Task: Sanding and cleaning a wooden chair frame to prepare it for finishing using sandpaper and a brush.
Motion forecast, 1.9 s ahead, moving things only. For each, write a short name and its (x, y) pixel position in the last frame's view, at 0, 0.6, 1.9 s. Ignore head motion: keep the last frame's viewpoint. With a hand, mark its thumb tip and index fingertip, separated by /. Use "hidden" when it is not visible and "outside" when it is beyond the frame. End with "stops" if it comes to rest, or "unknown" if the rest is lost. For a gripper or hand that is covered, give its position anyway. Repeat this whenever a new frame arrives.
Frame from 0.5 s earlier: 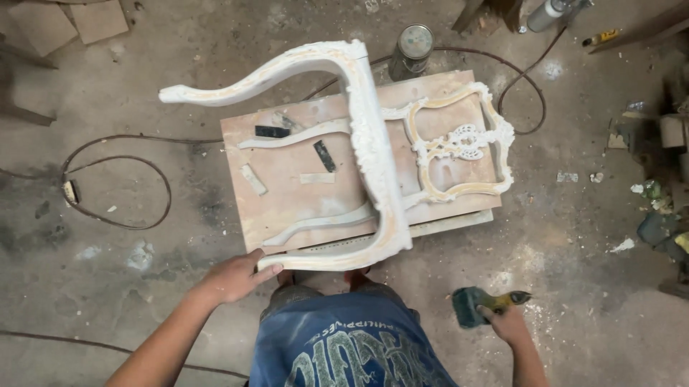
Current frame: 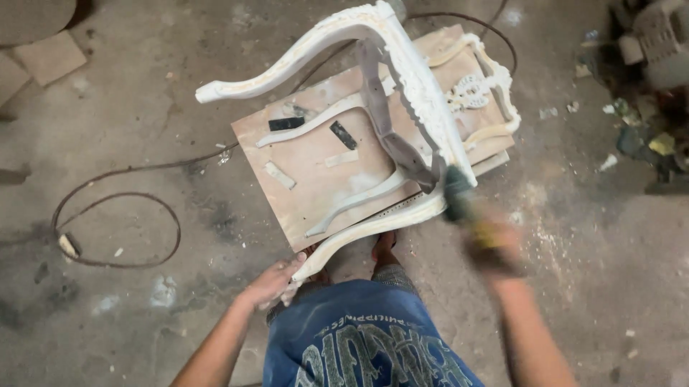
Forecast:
paintbrush with green bristles and yellow handle: (469, 213) (439, 236) (336, 192)
left hand: (307, 257)/(305, 285) (322, 255)/(322, 241) (315, 264)/(313, 251)
right hand: (461, 225)/(475, 222) (440, 237)/(452, 234) (329, 200)/(338, 209)

